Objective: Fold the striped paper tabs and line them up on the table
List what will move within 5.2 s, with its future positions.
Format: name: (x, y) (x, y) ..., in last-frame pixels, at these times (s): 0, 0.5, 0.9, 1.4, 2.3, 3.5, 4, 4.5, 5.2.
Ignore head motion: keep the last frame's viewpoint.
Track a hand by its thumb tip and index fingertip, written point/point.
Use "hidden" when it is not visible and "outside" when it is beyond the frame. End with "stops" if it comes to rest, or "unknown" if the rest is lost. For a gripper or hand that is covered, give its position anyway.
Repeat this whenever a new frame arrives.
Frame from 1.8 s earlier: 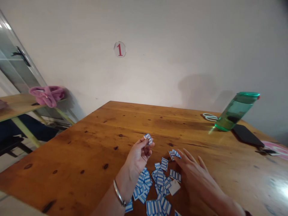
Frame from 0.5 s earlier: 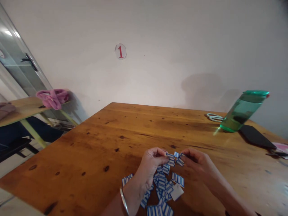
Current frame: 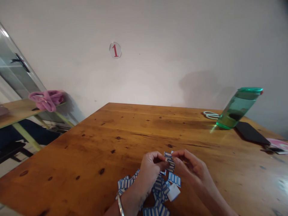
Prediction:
left hand: (174, 163)/(167, 164) (171, 162)/(169, 163) (172, 161)/(169, 164) (168, 160)/(164, 145) (173, 162)/(176, 164) (173, 161)/(173, 164) (172, 158)/(170, 164) (172, 158)/(170, 167) (172, 159)/(171, 163)
right hand: (173, 159)/(171, 158) (172, 158)/(173, 164) (173, 158)/(173, 163) (175, 156)/(178, 162) (174, 158)/(176, 165) (172, 158)/(172, 162) (174, 156)/(176, 163) stops

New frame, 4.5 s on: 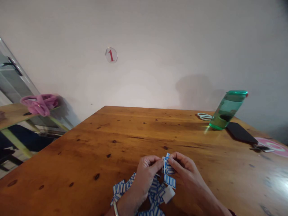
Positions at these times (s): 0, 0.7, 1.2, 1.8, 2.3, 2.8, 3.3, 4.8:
small stack of blue striped paper tabs: (167, 165) (167, 165) (167, 164) (146, 147) (145, 146) (140, 143) (132, 139) (134, 140)
blue striped paper tab: hidden hidden hidden (171, 157) (170, 156) (171, 160) (170, 167) (170, 169)
left hand: (166, 160)/(165, 169) (166, 161)/(165, 165) (170, 164)/(167, 167) (146, 146)/(145, 146) (146, 146)/(144, 146) (141, 143)/(138, 144) (133, 140)/(130, 141) (136, 141)/(133, 142)
right hand: (168, 158)/(170, 164) (168, 158)/(170, 164) (167, 159)/(170, 165) (178, 152)/(176, 151) (172, 157)/(172, 158) (173, 160)/(173, 162) (166, 164)/(164, 166) (151, 190)/(143, 189)

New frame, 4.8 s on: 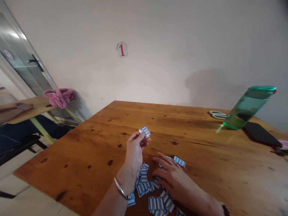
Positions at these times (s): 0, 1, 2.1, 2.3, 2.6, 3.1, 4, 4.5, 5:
small stack of blue striped paper tabs: (145, 133) (147, 134) (168, 149) (172, 152) (172, 153) (172, 154) (176, 155) (179, 156) (179, 156)
left hand: (147, 133)/(143, 134) (149, 134)/(146, 135) (168, 149)/(166, 150) (172, 150)/(169, 153) (175, 151)/(172, 154) (176, 152)/(173, 154) (177, 153)/(174, 157) (179, 154)/(175, 159) (180, 156)/(175, 160)
right hand: (160, 179)/(152, 178) (158, 178)/(155, 181) (177, 150)/(179, 155) (177, 150)/(179, 156) (175, 150)/(179, 156) (176, 151)/(180, 157) (176, 153)/(177, 156) stops

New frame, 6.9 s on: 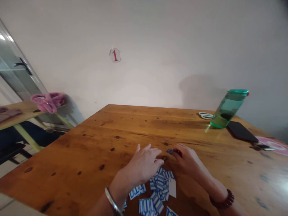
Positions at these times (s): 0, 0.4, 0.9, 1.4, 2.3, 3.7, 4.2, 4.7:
small stack of blue striped paper tabs: (170, 151) (169, 155) (170, 156) (169, 156) (169, 156) (169, 150) (166, 153) (164, 154)
left hand: (163, 161)/(165, 155) (162, 165)/(161, 149) (162, 163)/(160, 148) (165, 167)/(161, 150) (169, 173)/(163, 151) (162, 157)/(163, 151) (164, 154)/(163, 155) (165, 154)/(162, 155)
right hand: (171, 151)/(172, 156) (174, 154)/(172, 158) (173, 154)/(170, 158) (173, 156)/(170, 159) (171, 155)/(170, 159) (167, 151)/(167, 155) (163, 155)/(165, 160) (164, 153)/(167, 158)

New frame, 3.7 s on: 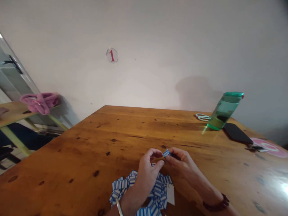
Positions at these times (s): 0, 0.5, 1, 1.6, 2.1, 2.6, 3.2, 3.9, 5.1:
small stack of blue striped paper tabs: (166, 154) (163, 157) (162, 158) (160, 157) (161, 157) (161, 156) (158, 155) (162, 156) (168, 159)
left hand: (160, 161)/(161, 154) (161, 157)/(160, 159) (162, 157)/(160, 158) (161, 157)/(160, 157) (161, 157)/(161, 159) (161, 157)/(161, 159) (158, 154)/(157, 157) (161, 157)/(161, 161) (159, 164)/(158, 151)
right hand: (165, 155)/(165, 158) (160, 159)/(163, 164) (162, 157)/(164, 162) (162, 155)/(160, 157) (162, 155)/(163, 161) (164, 156)/(165, 162) (169, 150)/(170, 154) (165, 156)/(167, 160) (173, 156)/(172, 160)

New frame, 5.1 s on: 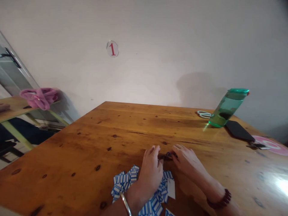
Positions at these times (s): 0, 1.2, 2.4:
left hand: (160, 160)/(159, 147) (166, 173)/(161, 151) (161, 155)/(160, 155)
right hand: (174, 153)/(173, 157) (172, 156)/(170, 159) (166, 152)/(168, 156)

